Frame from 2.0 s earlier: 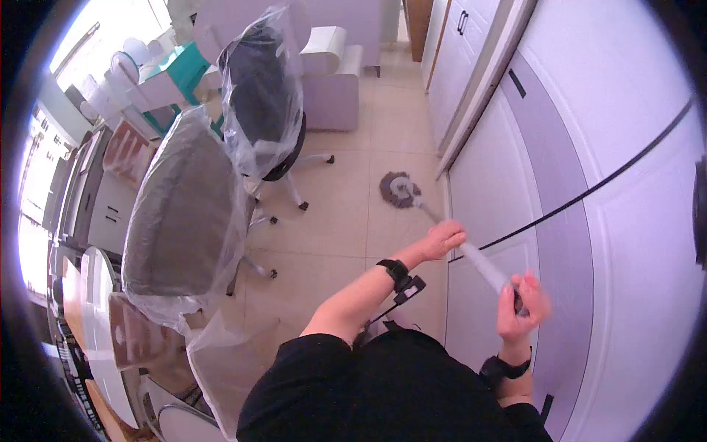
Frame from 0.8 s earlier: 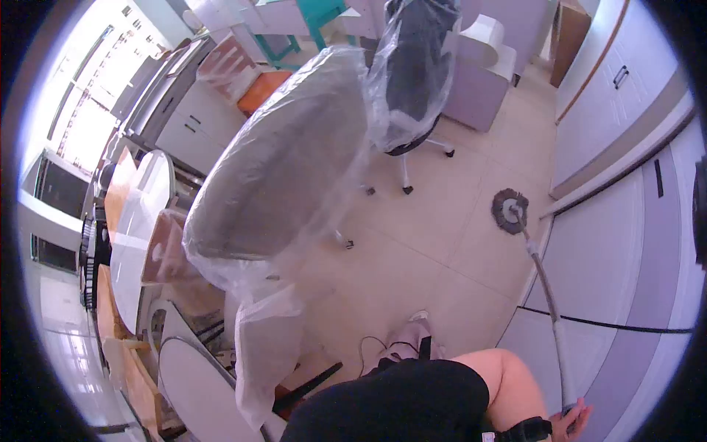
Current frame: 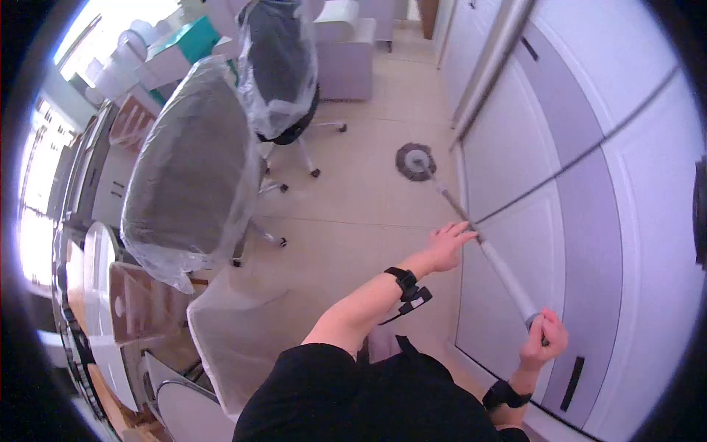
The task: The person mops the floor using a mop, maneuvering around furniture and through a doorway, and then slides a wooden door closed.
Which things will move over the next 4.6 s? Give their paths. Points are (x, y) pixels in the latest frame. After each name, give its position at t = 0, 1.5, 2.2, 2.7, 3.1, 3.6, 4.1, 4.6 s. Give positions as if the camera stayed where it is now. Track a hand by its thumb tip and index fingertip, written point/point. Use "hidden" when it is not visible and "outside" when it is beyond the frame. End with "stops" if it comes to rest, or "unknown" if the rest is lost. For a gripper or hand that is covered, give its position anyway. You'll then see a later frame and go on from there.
grey round-head spin mop: (464, 218) (502, 225) (437, 337) (331, 311) (367, 378) (320, 345) (444, 400) (510, 338)
left hand: (459, 257)/(474, 237) (502, 257)/(503, 252) (458, 351)/(462, 343) (355, 301)/(357, 298) (417, 360)/(414, 356) (349, 329)/(349, 326) (453, 383)/(455, 380) (495, 339)/(497, 337)
right hand: (541, 319)/(539, 327) (555, 331)/(555, 337) (538, 427)/(550, 426) (431, 390)/(432, 391) outside (442, 389)/(446, 385) outside outside

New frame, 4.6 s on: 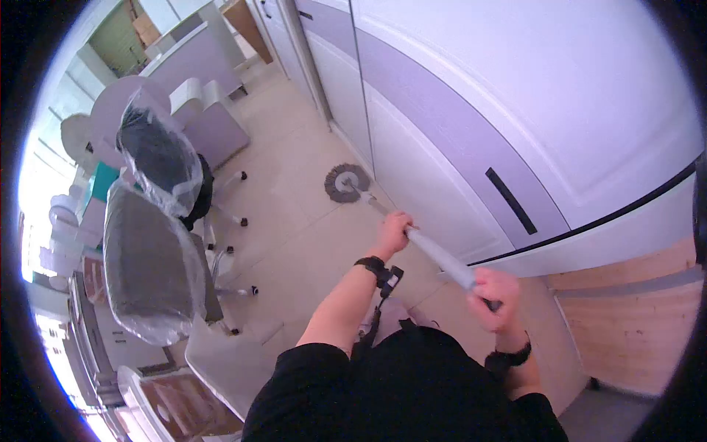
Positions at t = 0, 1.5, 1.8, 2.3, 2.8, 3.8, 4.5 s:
grey round-head spin mop: (383, 211) (475, 362) (414, 374) (376, 404) (475, 384) (512, 386) (585, 417)
left hand: (411, 230)/(410, 227) (493, 324)/(489, 323) (421, 335)/(420, 334) (391, 375)/(385, 373) (495, 339)/(496, 331) (512, 359)/(510, 352) (593, 402)/(594, 398)
right hand: (473, 297)/(476, 295) (617, 345)/(627, 342) (545, 344)/(551, 344) (476, 373)/(475, 371) (628, 355)/(636, 351) (574, 413)/(577, 414) unknown

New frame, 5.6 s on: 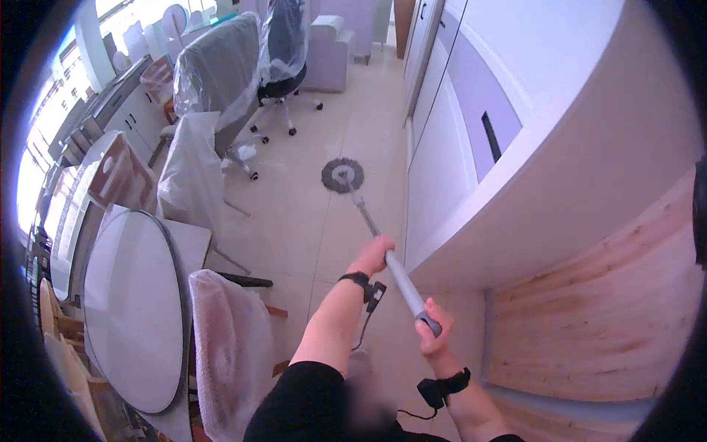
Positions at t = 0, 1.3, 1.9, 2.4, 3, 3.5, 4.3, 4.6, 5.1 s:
grey round-head spin mop: (372, 229) (370, 386) (313, 259) outside outside outside outside outside outside
left hand: (386, 257)/(390, 251) (412, 379)/(410, 383) (343, 266)/(344, 284) outside outside outside outside outside outside
right hand: (419, 325)/(429, 309) outside (369, 354)/(370, 343) outside unknown

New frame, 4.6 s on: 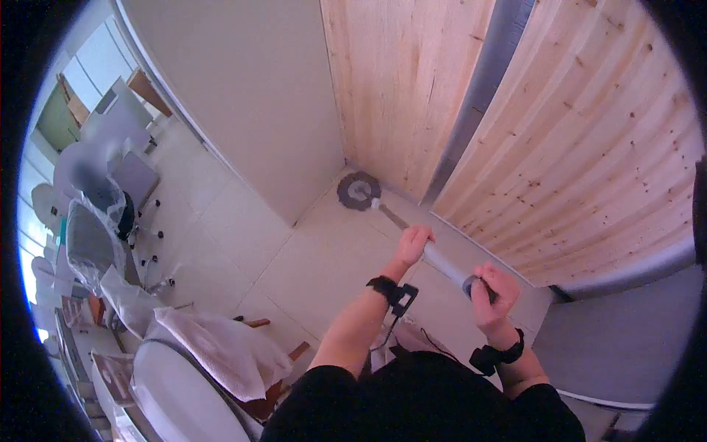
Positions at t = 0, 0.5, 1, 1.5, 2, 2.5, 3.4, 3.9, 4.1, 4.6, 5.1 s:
grey round-head spin mop: (400, 223) (405, 216) (472, 199) (490, 193) (499, 202) (600, 274) (570, 269) (476, 221) (484, 235) (592, 298) (585, 290)
left hand: (427, 232)/(429, 242) (426, 227)/(427, 240) (478, 208)/(478, 218) (499, 202)/(498, 211) (510, 208)/(507, 217) (606, 267)/(599, 275) (585, 281)/(585, 275) (483, 222)/(480, 230) (492, 234)/(486, 241) (601, 291)/(595, 293) (608, 282)/(601, 286)
right hand: (474, 292)/(477, 283) (466, 288)/(466, 286) (540, 242)/(543, 236) (559, 230)/(562, 220) (568, 236)/(569, 226) (649, 291)/(650, 284) (643, 285)/(646, 282) (551, 244)/(550, 245) (558, 261)/(556, 256) (654, 288)/(659, 283) (663, 273)/(664, 264)

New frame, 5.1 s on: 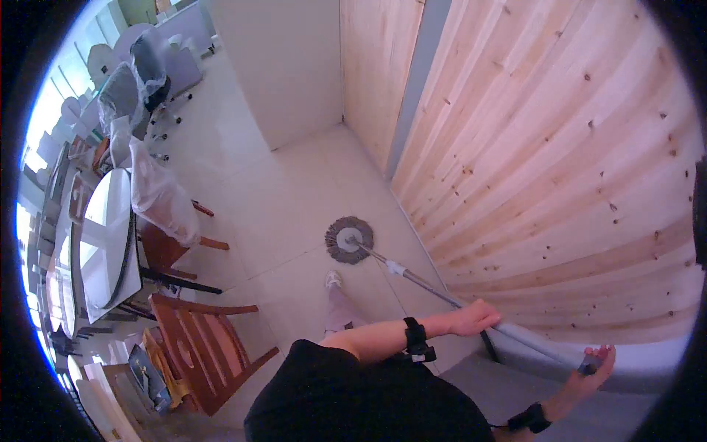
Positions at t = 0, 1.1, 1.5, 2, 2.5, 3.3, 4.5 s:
grey round-head spin mop: (450, 299) (344, 253) (444, 308) (408, 322) (262, 273) (176, 209) (206, 159)
left hand: (498, 318)/(489, 321) (380, 252)/(383, 257) (486, 315)/(475, 320) (463, 323)/(457, 329) (299, 257)/(302, 265) (215, 188)/(218, 192) (230, 149)/(232, 151)
right hand: (600, 357)/(609, 345) (476, 279)/(483, 271) (569, 374)/(579, 364) (582, 340)/(589, 327) (382, 249)/(382, 239) (220, 104)/(218, 93) (259, 102)/(257, 104)

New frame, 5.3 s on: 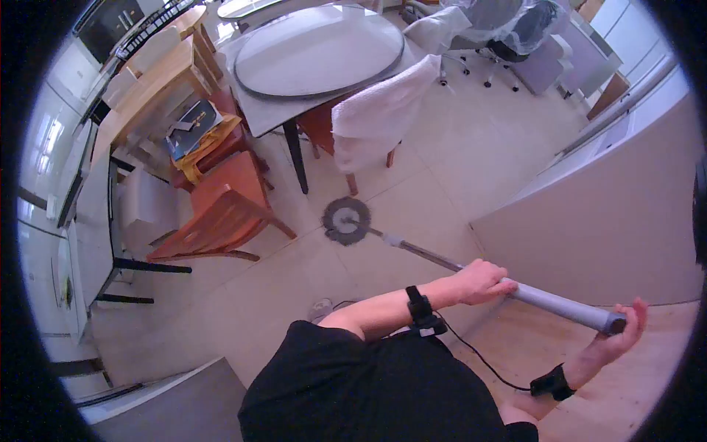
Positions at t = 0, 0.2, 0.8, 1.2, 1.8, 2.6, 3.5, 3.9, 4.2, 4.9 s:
grey round-head spin mop: (447, 264) (391, 248) (262, 211) (221, 208) (201, 208) (264, 176) (248, 149) (241, 167) (215, 200) (222, 256)
left hand: (512, 284)/(496, 284) (447, 258)/(436, 264) (314, 210)/(320, 225) (267, 221)/(272, 231) (232, 222)/(238, 235) (298, 184)/(302, 186) (286, 165)/(289, 161) (287, 188)/(288, 181) (267, 227)/(272, 210) (287, 255)/(292, 260)
right hand: (634, 310)/(637, 302) (561, 281)/(561, 274) (403, 316)/(414, 301) (296, 370)/(300, 359) (264, 425)/(261, 421) (333, 227)/(341, 221) (280, 177)/(284, 171) (278, 198)/(282, 196) (264, 247)/(275, 231) (283, 402)/(302, 407)

